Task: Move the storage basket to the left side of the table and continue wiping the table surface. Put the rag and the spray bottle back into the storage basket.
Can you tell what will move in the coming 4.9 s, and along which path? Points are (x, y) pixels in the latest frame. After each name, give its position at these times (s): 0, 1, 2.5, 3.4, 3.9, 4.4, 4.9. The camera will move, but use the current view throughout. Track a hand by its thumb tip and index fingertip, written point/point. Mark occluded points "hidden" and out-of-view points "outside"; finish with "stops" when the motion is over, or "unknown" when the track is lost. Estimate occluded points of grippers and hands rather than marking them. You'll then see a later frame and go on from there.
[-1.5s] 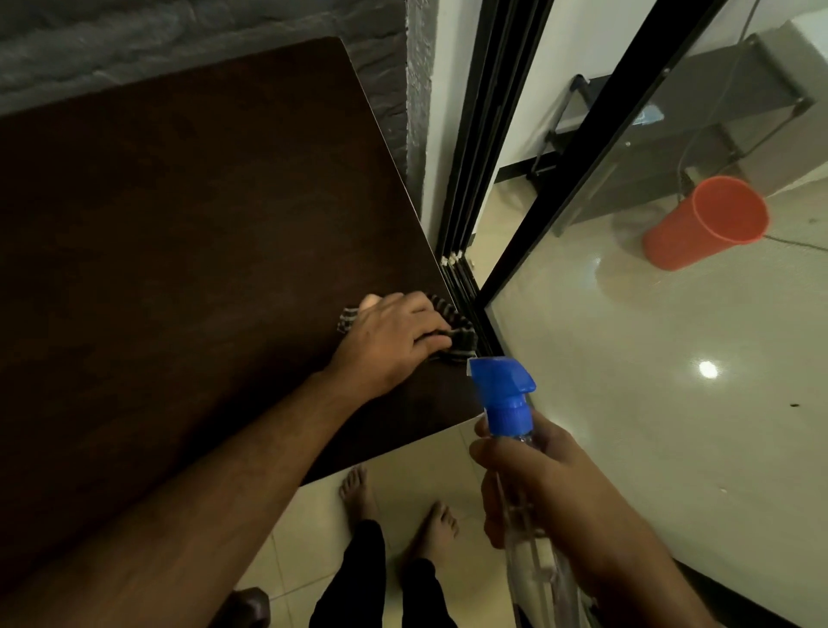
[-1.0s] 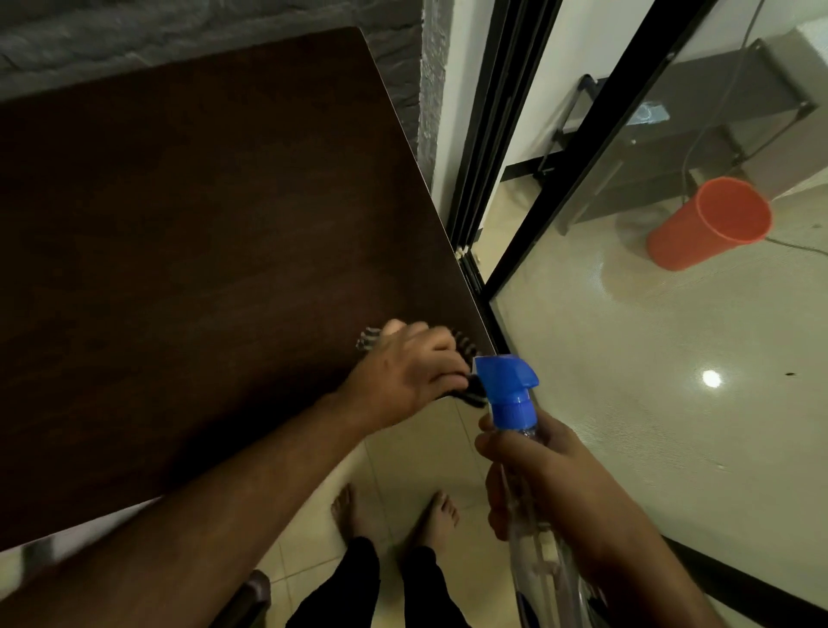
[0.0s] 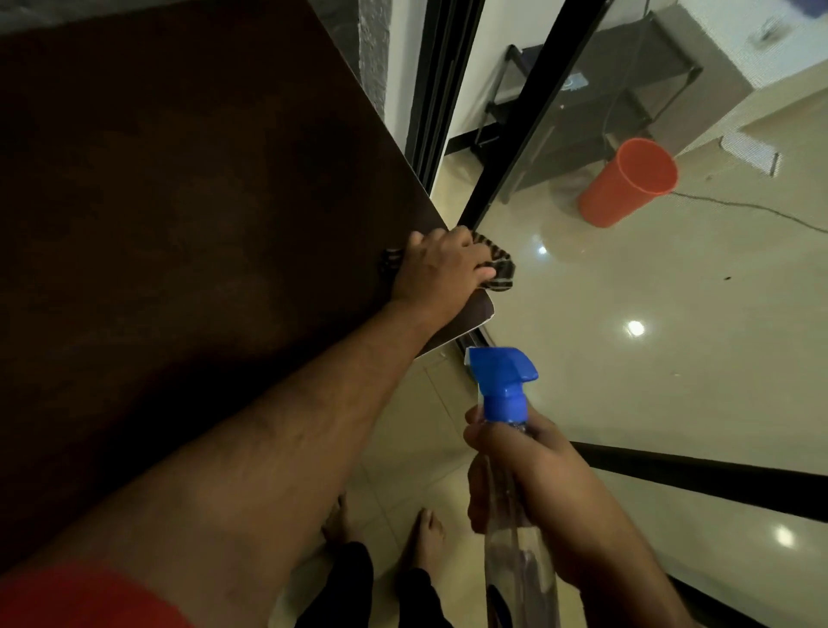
checkered rag: (481, 259) (321, 303) hidden hidden hidden outside outside
clear spray bottle with blue nozzle: (512, 505) (467, 500) outside hidden hidden outside outside
left hand: (486, 264)/(476, 257) (330, 303)/(323, 298) unknown
right hand: (459, 434)/(464, 423) (393, 448)/(397, 421) unknown

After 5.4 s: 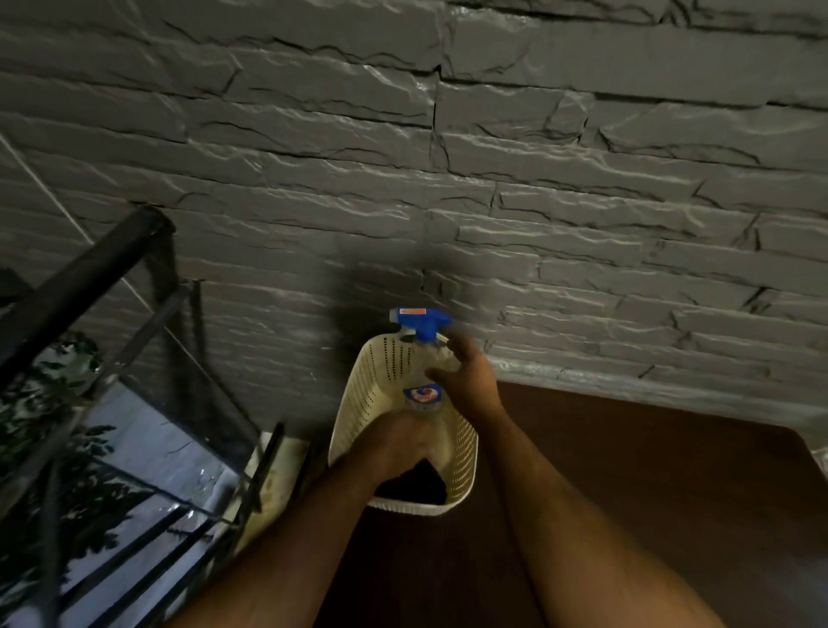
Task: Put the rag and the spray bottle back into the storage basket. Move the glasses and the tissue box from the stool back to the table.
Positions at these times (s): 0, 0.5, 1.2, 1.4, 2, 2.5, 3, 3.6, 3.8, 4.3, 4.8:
clear drinking glass: hidden hidden outside outside outside outside outside outside outside (659, 506) (608, 410)
clear drinking glass: hidden hidden outside outside outside outside outside outside outside (770, 536) (678, 424)
left hand: (433, 438)/(431, 431) outside/(418, 588) unknown
right hand: (429, 374)/(441, 338) (472, 584)/(472, 536) outside unknown

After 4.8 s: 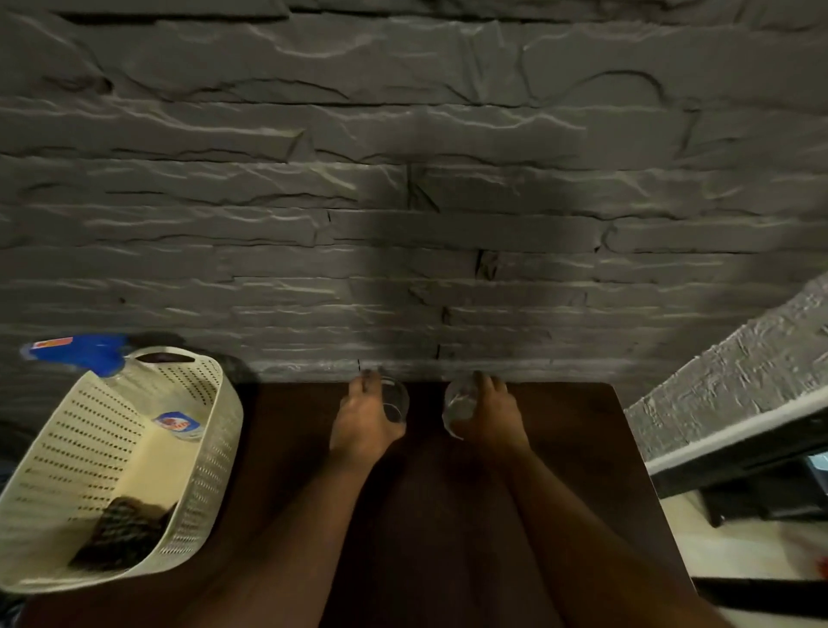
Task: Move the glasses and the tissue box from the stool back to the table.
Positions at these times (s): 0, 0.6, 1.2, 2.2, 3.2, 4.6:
clear drinking glass: (389, 403) (398, 383) (391, 392) stops
clear drinking glass: (461, 407) (459, 389) stops
left hand: (407, 425)/(373, 368) (413, 400)/(379, 353) (396, 431)/(358, 385) unknown
right hand: (448, 425)/(476, 372) (446, 402)/(473, 360) (452, 428)/(473, 389) unknown

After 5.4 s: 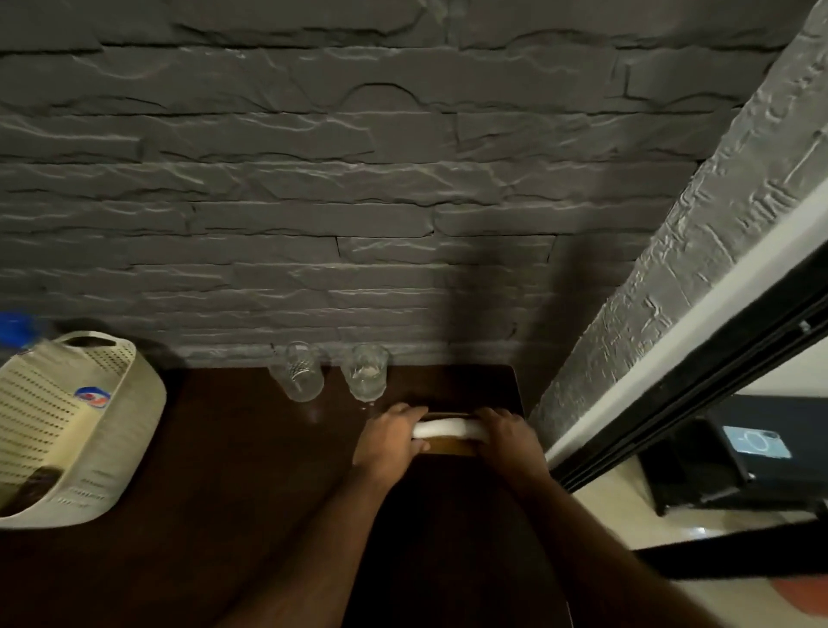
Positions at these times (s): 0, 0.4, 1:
wooden tissue holder with white tissues: (449, 434) (463, 376) (461, 364)
left hand: (430, 442)/(429, 402) (437, 387)/(432, 354) (436, 372)/(430, 344)
right hand: (468, 441)/(469, 415) (474, 390)/(478, 361) (472, 375)/(474, 353)

